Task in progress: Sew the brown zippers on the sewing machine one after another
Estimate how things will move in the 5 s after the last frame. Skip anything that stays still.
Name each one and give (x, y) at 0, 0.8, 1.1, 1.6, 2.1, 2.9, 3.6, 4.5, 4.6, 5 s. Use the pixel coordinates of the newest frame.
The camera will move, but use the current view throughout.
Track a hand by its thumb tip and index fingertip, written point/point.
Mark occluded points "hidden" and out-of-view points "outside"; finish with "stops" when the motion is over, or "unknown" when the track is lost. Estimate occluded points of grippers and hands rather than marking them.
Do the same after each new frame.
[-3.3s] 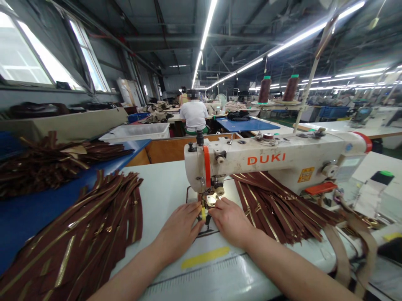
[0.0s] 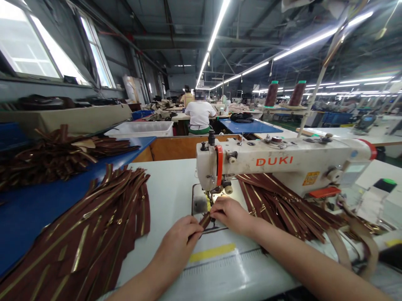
brown zipper with gold teeth: (205, 222) (205, 221) (205, 220) (205, 219) (201, 256) (206, 255) (214, 259) (215, 251) stops
left hand: (198, 231)/(205, 236) (195, 236)/(209, 229) (196, 234)/(210, 230) (197, 232)/(208, 234) (204, 232)/(213, 238) (204, 232)/(214, 227) (211, 225)/(218, 214) (211, 217)/(217, 210) (211, 217)/(217, 210) (211, 216)/(217, 214)
right hand: (211, 215)/(210, 219) (210, 214)/(212, 216) (211, 213)/(211, 217) (213, 212)/(211, 218) (214, 212)/(212, 217) (218, 210)/(215, 213) (217, 226)/(216, 228) (216, 217)/(216, 219) stops

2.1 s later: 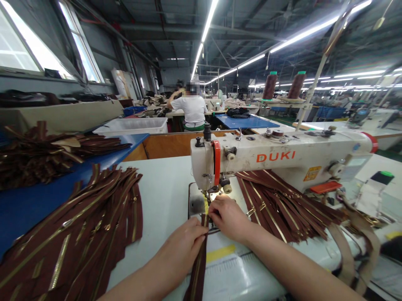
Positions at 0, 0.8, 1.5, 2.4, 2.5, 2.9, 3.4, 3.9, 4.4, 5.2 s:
brown zipper with gold teeth: (199, 261) (204, 259) (213, 263) (214, 254) (213, 253) (214, 252) (213, 252) (218, 257) (226, 269) (223, 259)
left hand: (201, 234)/(211, 240) (201, 235)/(213, 228) (209, 226)/(216, 215) (209, 218)/(215, 210) (208, 217)/(215, 210) (209, 217)/(215, 214) (209, 217)/(215, 212) (217, 263)/(227, 246) (225, 275)/(236, 263) (225, 277)/(236, 270)
right hand: (211, 212)/(210, 217) (216, 210)/(213, 213) (215, 228)/(214, 229) (214, 218)/(214, 220) (214, 218)/(214, 220) (215, 218)/(215, 221) (215, 217)/(214, 217) (226, 244)/(224, 243) (231, 250)/(225, 257) (227, 252)/(221, 252)

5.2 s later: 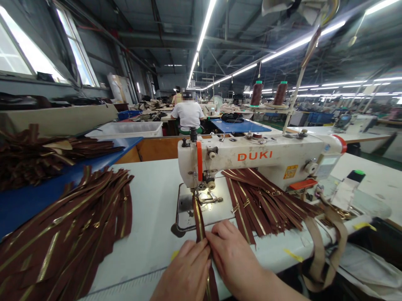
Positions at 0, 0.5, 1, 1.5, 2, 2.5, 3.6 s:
brown zipper with gold teeth: (206, 251) (204, 252) (203, 258) (204, 257) (204, 255) (202, 246) (195, 239)
left hand: (205, 265)/(217, 260) (199, 246)/(209, 247) (200, 239)/(207, 242) (199, 240)/(208, 240) (198, 241)/(206, 243) (196, 234)/(202, 236) (192, 212)/(200, 208)
right hand: (211, 245)/(206, 246) (210, 255)/(205, 249) (215, 248)/(209, 245) (212, 248)/(209, 248) (213, 249)/(207, 245) (210, 240)/(207, 238) (205, 213)/(202, 214)

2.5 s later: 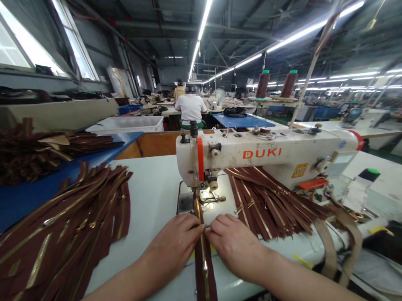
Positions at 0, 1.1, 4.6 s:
left hand: (197, 237)/(204, 238) (192, 213)/(201, 208) unknown
right hand: (212, 243)/(208, 241) (206, 213)/(204, 214) (269, 198)/(272, 204)

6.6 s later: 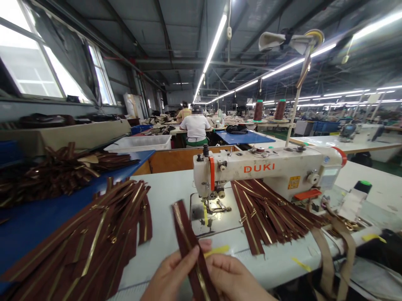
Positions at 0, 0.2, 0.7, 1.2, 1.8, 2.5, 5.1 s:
brown zipper with gold teeth: (192, 258) (185, 246) (205, 232) (206, 234) (206, 229) (206, 229) (209, 224)
left hand: (197, 247)/(205, 245) (184, 216)/(189, 221) (199, 194)/(194, 196) (204, 226)/(208, 217) (204, 222)/(210, 214) (204, 224)/(209, 220) (209, 223)/(212, 215)
right hand: (206, 267)/(197, 282) (203, 273)/(194, 284) (209, 235)/(212, 240) (210, 231)/(211, 233) (212, 223)/(209, 223) (211, 226)/(208, 228) unknown

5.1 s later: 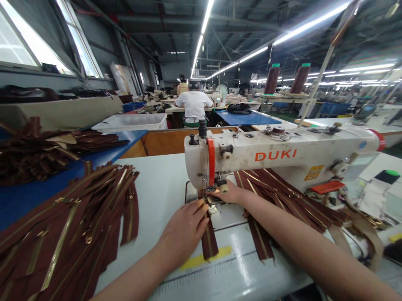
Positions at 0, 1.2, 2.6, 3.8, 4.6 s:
left hand: (206, 218)/(210, 207) (207, 220)/(210, 210) (210, 266)/(221, 251) (209, 266)/(223, 249) (209, 268)/(222, 248)

